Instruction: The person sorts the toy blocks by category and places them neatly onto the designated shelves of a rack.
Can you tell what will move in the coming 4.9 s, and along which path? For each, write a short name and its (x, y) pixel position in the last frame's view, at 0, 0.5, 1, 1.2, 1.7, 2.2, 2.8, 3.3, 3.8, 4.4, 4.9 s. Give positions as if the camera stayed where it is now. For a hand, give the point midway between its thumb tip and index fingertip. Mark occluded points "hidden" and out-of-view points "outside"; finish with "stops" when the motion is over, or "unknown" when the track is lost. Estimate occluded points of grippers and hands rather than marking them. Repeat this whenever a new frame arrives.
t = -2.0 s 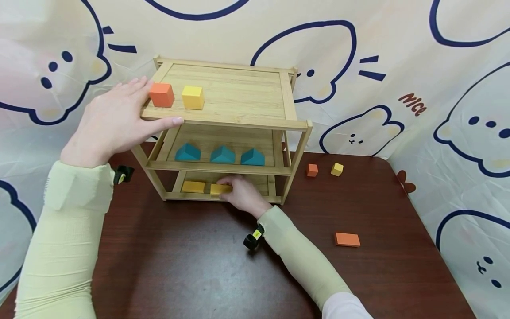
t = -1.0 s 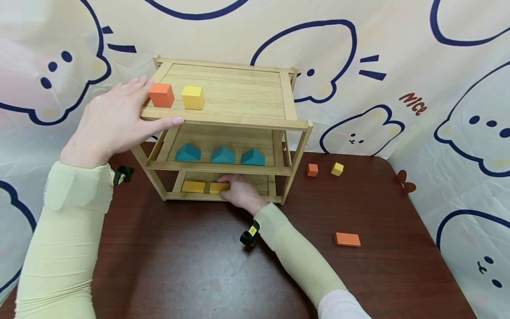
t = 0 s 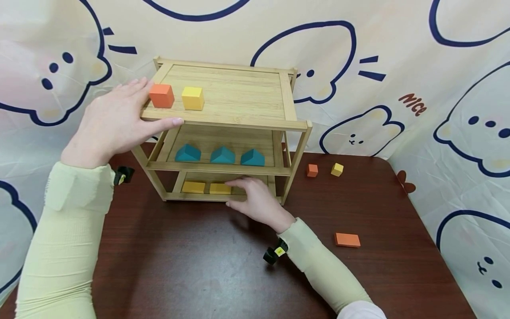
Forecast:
right hand: (220, 193) (228, 198) (235, 198) (238, 198) (246, 195) (260, 191) (281, 185) (299, 177) (314, 176) (330, 176) (336, 189)

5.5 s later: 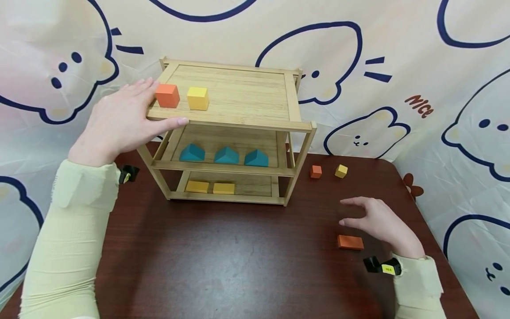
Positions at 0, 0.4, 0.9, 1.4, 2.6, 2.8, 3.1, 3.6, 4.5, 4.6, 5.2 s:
orange rectangular block: (351, 242) (351, 242) (348, 242) (348, 240) (344, 229) (343, 228) (344, 228) (340, 226) (330, 217) (329, 217) (315, 211)
right hand: (335, 213) (334, 228) (337, 238) (340, 242) (334, 229) (333, 229) (333, 228) (330, 226) (321, 218) (319, 216) (305, 210)

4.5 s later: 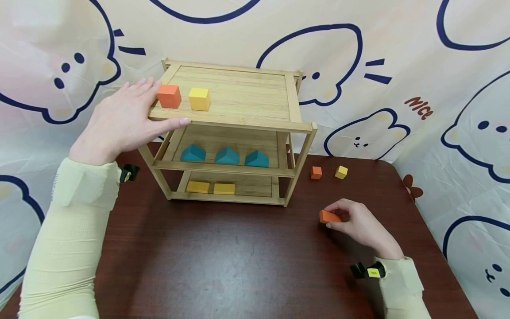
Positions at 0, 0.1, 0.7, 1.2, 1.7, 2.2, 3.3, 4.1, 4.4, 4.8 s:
orange rectangular block: (331, 217) (329, 216) (316, 210) (298, 211) (289, 212) (279, 212) (265, 211) (257, 207) (256, 203) (254, 197)
right hand: (321, 218) (319, 217) (305, 211) (289, 213) (278, 213) (269, 212) (255, 211) (246, 207) (244, 203) (241, 198)

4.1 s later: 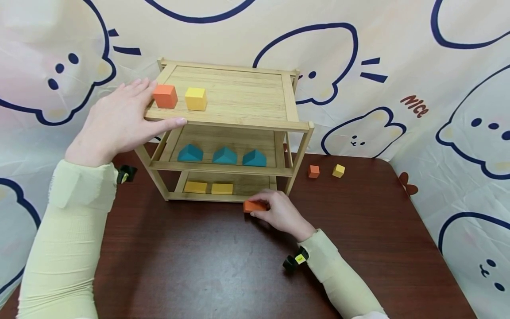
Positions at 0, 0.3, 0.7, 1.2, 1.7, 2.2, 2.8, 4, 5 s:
orange rectangular block: (255, 206) (254, 203) (252, 197) (248, 194) (248, 190) stops
right hand: (244, 206) (242, 202) (239, 197) (238, 195) (238, 191) (239, 189) (240, 192) (254, 198) (315, 160)

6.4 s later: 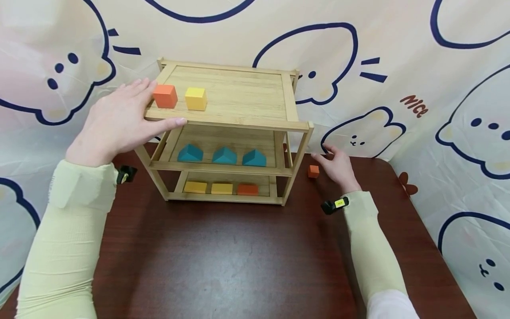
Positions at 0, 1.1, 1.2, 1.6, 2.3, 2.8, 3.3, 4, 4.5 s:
orange cube: (313, 171) (313, 170) (314, 170) (313, 170) (312, 169) (312, 168) (312, 166) (313, 163) (313, 159)
right hand: (314, 149) (309, 168) (309, 169) (309, 170) (309, 170) (308, 168) (308, 166) (308, 162) (307, 159)

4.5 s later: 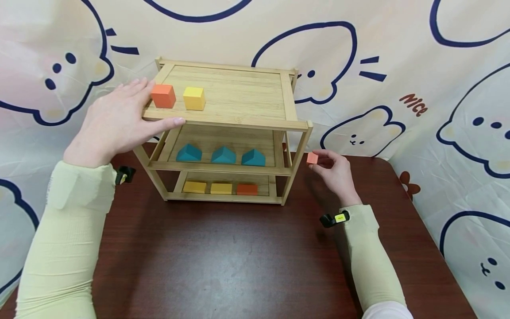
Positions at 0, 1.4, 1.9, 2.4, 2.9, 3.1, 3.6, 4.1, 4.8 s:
orange cube: (312, 159) (316, 155) (320, 156) (321, 159) (316, 162) (311, 163) (298, 167) (281, 170) (259, 159)
right hand: (306, 159) (309, 154) (313, 155) (316, 158) (310, 162) (305, 163) (292, 168) (275, 172) (254, 161)

